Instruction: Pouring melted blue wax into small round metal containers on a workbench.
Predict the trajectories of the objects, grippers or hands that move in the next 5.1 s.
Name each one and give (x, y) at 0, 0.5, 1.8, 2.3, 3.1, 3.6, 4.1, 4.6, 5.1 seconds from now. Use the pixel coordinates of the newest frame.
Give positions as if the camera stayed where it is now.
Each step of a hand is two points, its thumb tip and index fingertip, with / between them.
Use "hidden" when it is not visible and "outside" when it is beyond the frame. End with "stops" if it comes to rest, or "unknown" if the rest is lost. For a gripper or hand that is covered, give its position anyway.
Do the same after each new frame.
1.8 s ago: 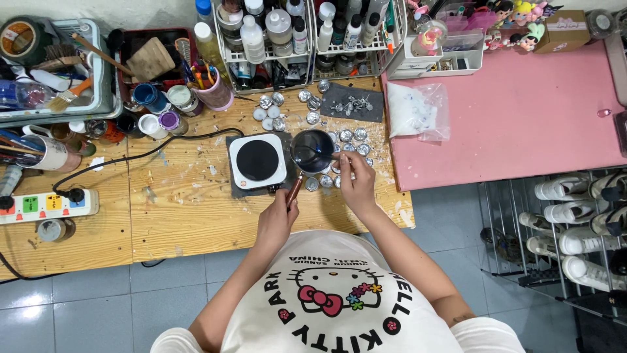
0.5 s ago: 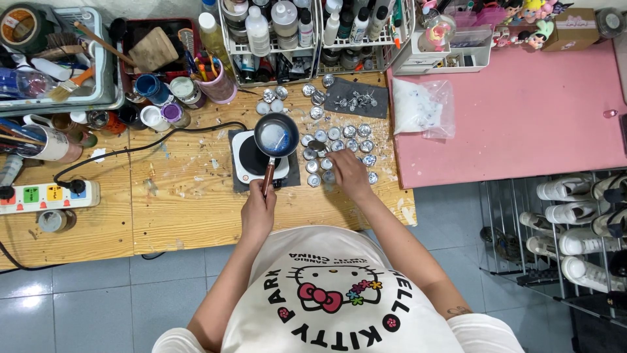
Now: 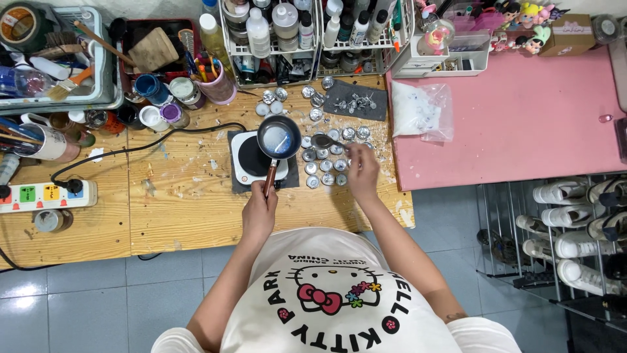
small black saucepan with wooden handle: (278, 138) (298, 141) (283, 135) (285, 136) (310, 138) (292, 132) (277, 130) (281, 133) (302, 137)
metal spoon: (335, 144) (313, 149) (346, 145) (344, 145) (322, 141) (348, 127) (340, 134) (337, 134) (330, 130)
left hand: (274, 189)/(266, 187) (287, 193)/(278, 188) (278, 186)/(270, 184) (279, 187)/(271, 185) (296, 191)/(287, 184) (284, 186)/(276, 183) (271, 183)/(263, 180) (274, 184)/(266, 181) (286, 187)/(278, 183)
right hand: (353, 150)/(348, 148) (324, 163)/(317, 155) (362, 151)/(358, 149) (362, 149)/(357, 149) (344, 138)/(337, 138) (390, 126)/(379, 127) (353, 138)/(350, 134) (348, 143)/(345, 136) (358, 143)/(351, 140)

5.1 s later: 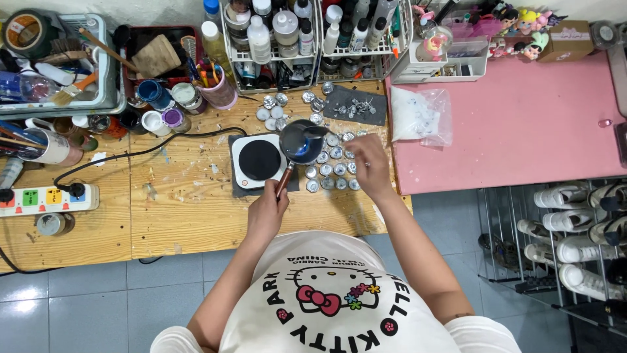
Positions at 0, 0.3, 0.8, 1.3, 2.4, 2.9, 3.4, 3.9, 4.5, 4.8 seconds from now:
small black saucepan with wooden handle: (301, 142) (315, 145) (318, 148) (303, 147) (313, 154) (326, 155) (321, 152) (308, 155) (308, 157) (322, 159)
metal spoon: (328, 135) (323, 151) (342, 147) (385, 166) (371, 162) (342, 162) (351, 155) (387, 174) (358, 183) (374, 163)
left hand: (285, 192)/(278, 188) (294, 194)/(285, 188) (300, 198)/(293, 192) (292, 193)/(286, 192) (298, 199)/(291, 195) (307, 201)/(298, 197) (305, 200)/(297, 194) (297, 202)/(290, 197) (304, 205)/(297, 203) (313, 206)/(306, 203)
right hand: (355, 148)/(349, 146) (336, 162)/(334, 156) (379, 144)/(368, 145) (421, 171)/(412, 170) (400, 178)/(392, 176) (358, 168)/(355, 165) (389, 159)/(380, 158) (415, 179)/(408, 179) (372, 196)/(369, 192) (408, 174)/(400, 173)

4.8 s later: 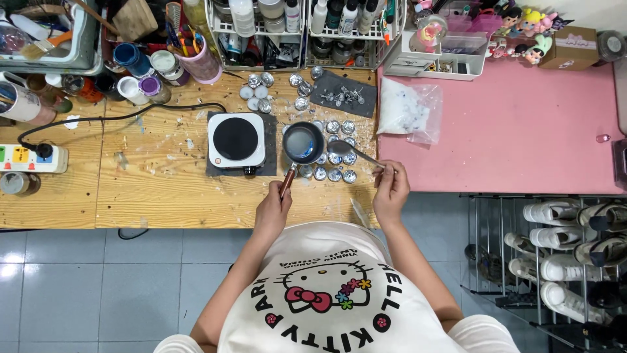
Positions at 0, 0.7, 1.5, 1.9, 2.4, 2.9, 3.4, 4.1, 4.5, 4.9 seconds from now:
small black saucepan with wooden handle: (303, 143) (320, 149) (300, 136) (295, 135) (297, 135) (314, 144) (317, 143) (292, 130) (289, 133) (297, 133)
metal spoon: (355, 152) (333, 156) (382, 150) (368, 152) (375, 145) (330, 149) (327, 145) (368, 141) (365, 139) (367, 131)
left hand: (289, 191)/(282, 188) (302, 197)/(294, 191) (291, 179)/(285, 179) (288, 177)/(284, 180) (287, 179)/(283, 179) (296, 189)/(288, 185) (299, 189)/(292, 184) (282, 178)/(277, 177) stops
right hand: (387, 167)/(380, 165) (361, 157)/(353, 156) (415, 161)/(406, 159) (376, 171)/(374, 165) (398, 161)/(392, 158) (343, 166)/(337, 157) (361, 148)/(352, 146) (382, 155)/(380, 150) (374, 157)/(371, 151) (401, 148)/(395, 144)

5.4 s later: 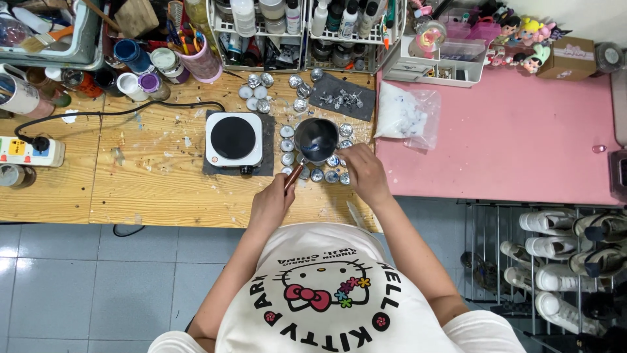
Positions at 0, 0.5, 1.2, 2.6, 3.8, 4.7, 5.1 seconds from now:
small black saucepan with wooden handle: (315, 140) (304, 141) (251, 136) (286, 146) (244, 142) (274, 149) (287, 150)
metal spoon: (328, 146) (337, 138) (306, 165) (296, 146) (295, 153) (293, 141) (301, 156)
left hand: (294, 187)/(285, 180) (290, 191)/(284, 187) (250, 190)/(247, 188) (272, 197)/(263, 193) (247, 195)/(240, 193) (267, 198)/(260, 196) (276, 200)/(267, 196)
right hand: (346, 159)/(340, 152) (378, 140)/(368, 139) (329, 172)/(323, 168) (312, 165)/(305, 155) (313, 169)/(305, 162) (326, 148)/(318, 148) (316, 162)/(312, 160)

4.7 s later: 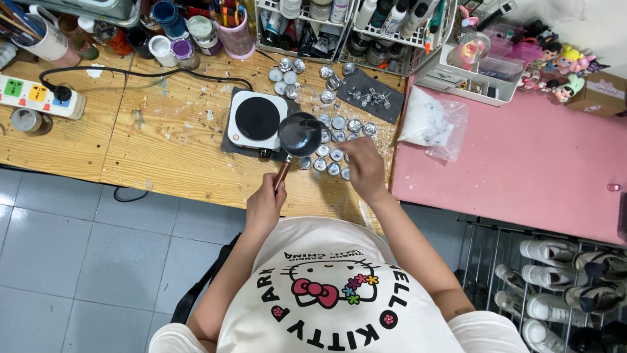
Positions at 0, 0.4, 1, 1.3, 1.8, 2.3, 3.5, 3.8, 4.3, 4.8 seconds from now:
small black saucepan with wooden handle: (299, 135) (311, 139) (279, 123) (284, 124) (286, 127) (311, 137) (285, 123) (289, 125) (315, 135) (295, 132)
metal spoon: (323, 130) (326, 147) (350, 146) (338, 149) (343, 138) (324, 146) (349, 151) (358, 146) (330, 144) (335, 129)
left hand: (283, 184)/(276, 180) (292, 187)/(284, 182) (268, 176)/(260, 171) (270, 175)/(263, 172) (271, 177)/(264, 173) (287, 183)/(279, 177) (271, 174)/(265, 171) (275, 175)/(268, 172) (292, 183)/(284, 176) (285, 185)/(278, 182)
right hand: (356, 144)/(347, 142) (340, 156)/(337, 153) (376, 157)/(371, 154) (352, 169)/(347, 160) (367, 157)/(360, 153) (334, 157)/(331, 151) (362, 170)/(359, 161) (376, 161)/(371, 158) (345, 161)/(337, 151) (372, 136)/(360, 137)

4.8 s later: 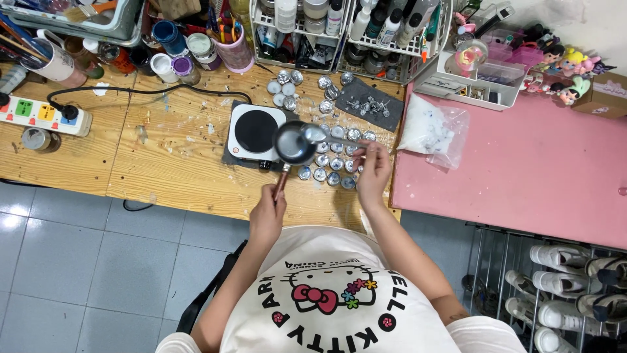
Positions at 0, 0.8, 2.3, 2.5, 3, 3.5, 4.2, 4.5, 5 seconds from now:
small black saucepan with wooden handle: (294, 143) (264, 130) (304, 138) (279, 128) (280, 132) (290, 136) (316, 143) (289, 130) (290, 131)
metal spoon: (333, 139) (322, 130) (346, 135) (363, 125) (334, 130) (342, 130) (330, 144) (371, 124) (352, 129)
left hand: (285, 195)/(278, 192) (261, 184)/(254, 182) (286, 190)/(280, 186) (272, 184)/(266, 179) (271, 185)/(265, 182) (277, 185)/(270, 181) (294, 191)/(287, 186) (277, 182)/(271, 177) (276, 183)/(269, 178)
right hand: (369, 146)/(357, 146) (336, 148)/(330, 140) (391, 141)/(378, 139) (399, 140)/(389, 136) (346, 155)/(340, 144) (375, 148)/(369, 141) (361, 145)/(350, 145) (408, 135)/(398, 132) (362, 154)/(357, 142)

